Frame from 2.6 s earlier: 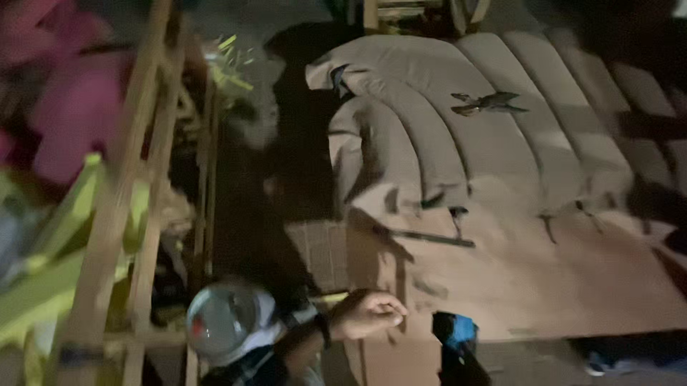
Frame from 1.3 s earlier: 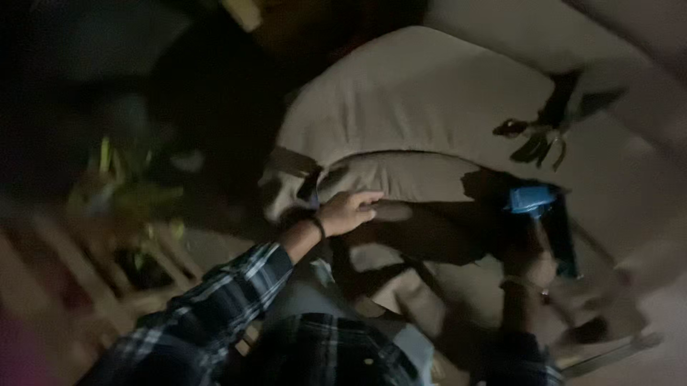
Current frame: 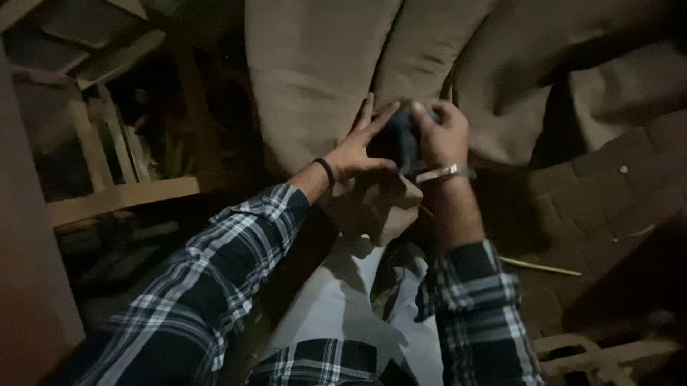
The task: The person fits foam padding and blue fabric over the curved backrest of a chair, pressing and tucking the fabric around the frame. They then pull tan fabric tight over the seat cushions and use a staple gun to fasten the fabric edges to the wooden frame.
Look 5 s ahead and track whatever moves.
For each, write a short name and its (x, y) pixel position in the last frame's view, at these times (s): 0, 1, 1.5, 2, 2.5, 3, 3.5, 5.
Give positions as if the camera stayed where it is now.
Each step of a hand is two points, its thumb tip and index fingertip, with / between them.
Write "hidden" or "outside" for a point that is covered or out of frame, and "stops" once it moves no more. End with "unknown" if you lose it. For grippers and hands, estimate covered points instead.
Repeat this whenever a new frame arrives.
tan upholstery fabric with blue backing: (397, 70) (395, 64) (393, 59) (398, 51) (420, 11) (406, 19) (399, 58) outside
left hand: (392, 154)/(388, 104) (373, 116)/(374, 131) (386, 115)/(382, 106) (387, 54)/(405, 31) (378, 123)/(379, 110) (376, 135)/(377, 117) (412, 195)/(429, 178) (404, 165)/(427, 121)
right hand: (412, 106)/(420, 99) (389, 156)/(396, 153) (394, 160)/(386, 158) (396, 185)/(402, 180) (417, 198)/(405, 185) (404, 204)/(402, 205) (404, 200)/(409, 202) outside

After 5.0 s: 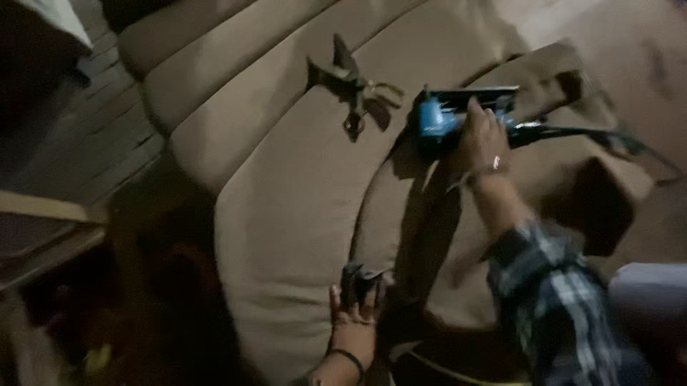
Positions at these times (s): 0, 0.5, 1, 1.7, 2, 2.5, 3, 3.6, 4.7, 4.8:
blue pneumatic staple gun: (464, 118) (445, 335) outside outside outside outside outside (596, 178) (596, 14) (596, 14)
tan upholstery fabric with blue backing: (360, 193) (354, 238) (349, 257) (350, 254) (350, 251) (351, 249) (364, 203) (366, 173) (372, 173) (377, 172)
left hand: (380, 328)/(388, 284) (387, 351)/(395, 298) (390, 360)/(396, 295) (389, 362)/(397, 295) (374, 338)/(394, 295) (364, 330)/(392, 295) (365, 339)/(388, 330) (384, 213)/(350, 207) (355, 202)/(339, 203) (384, 180)/(367, 176)
right hand: (466, 126)/(473, 92) (474, 374)/(460, 323) outside outside outside outside outside (596, 219)/(596, 194) (503, 62)/(501, 56) (507, 65)/(503, 64)

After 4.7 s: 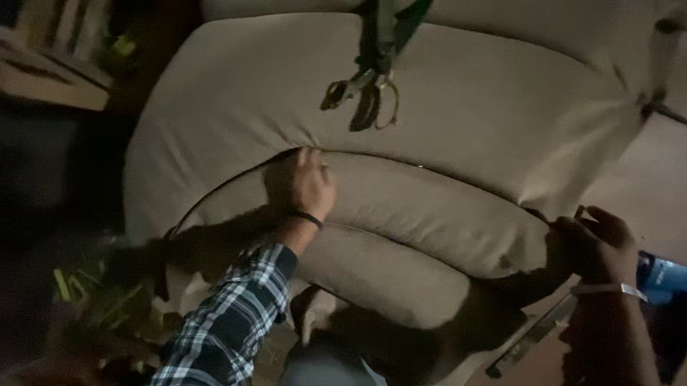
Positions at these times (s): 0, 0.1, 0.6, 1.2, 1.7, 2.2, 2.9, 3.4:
tan upholstery fabric with blue backing: (360, 161) (367, 164) (375, 169) (390, 170) (394, 169) (382, 171) (373, 162) (371, 162)
left hand: (323, 166)/(316, 150) (364, 176)/(358, 157) (485, 233)/(491, 209) (500, 250)/(526, 231) (498, 248)/(518, 231) (498, 242)/(518, 221) (296, 174)/(289, 163) (311, 177)/(305, 162)
right hand: (586, 216)/(601, 207) (586, 221)/(592, 215) (564, 245)/(544, 248) (617, 252)/(617, 243) (608, 270)/(632, 250) (590, 243)/(570, 241) (609, 215)/(592, 224) (618, 226)/(604, 238)

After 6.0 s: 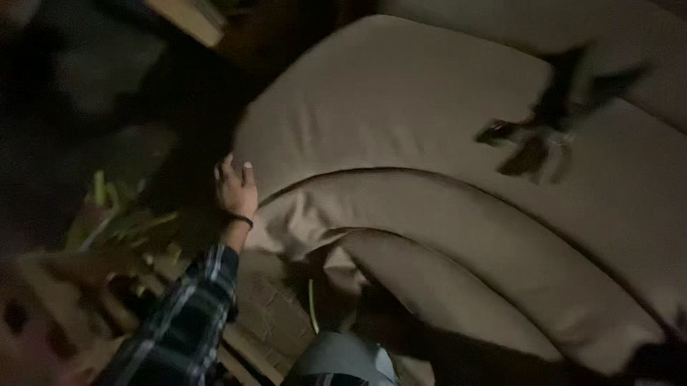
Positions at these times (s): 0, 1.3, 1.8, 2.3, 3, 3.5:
tan upholstery fabric with blue backing: (451, 182) (470, 203) (484, 206) (506, 208) (514, 213) (502, 205)
left hand: (260, 163)/(243, 153) (541, 276)/(543, 250) (586, 330)/(620, 318) (630, 351)/(644, 336) (607, 329)/(618, 326) (592, 355)/(610, 338)
right hand: (660, 320)/(660, 339) (646, 351)/(652, 367) (625, 342)/(629, 349) (617, 354)/(627, 357) (623, 356)/(626, 348) (615, 359)/(619, 356)

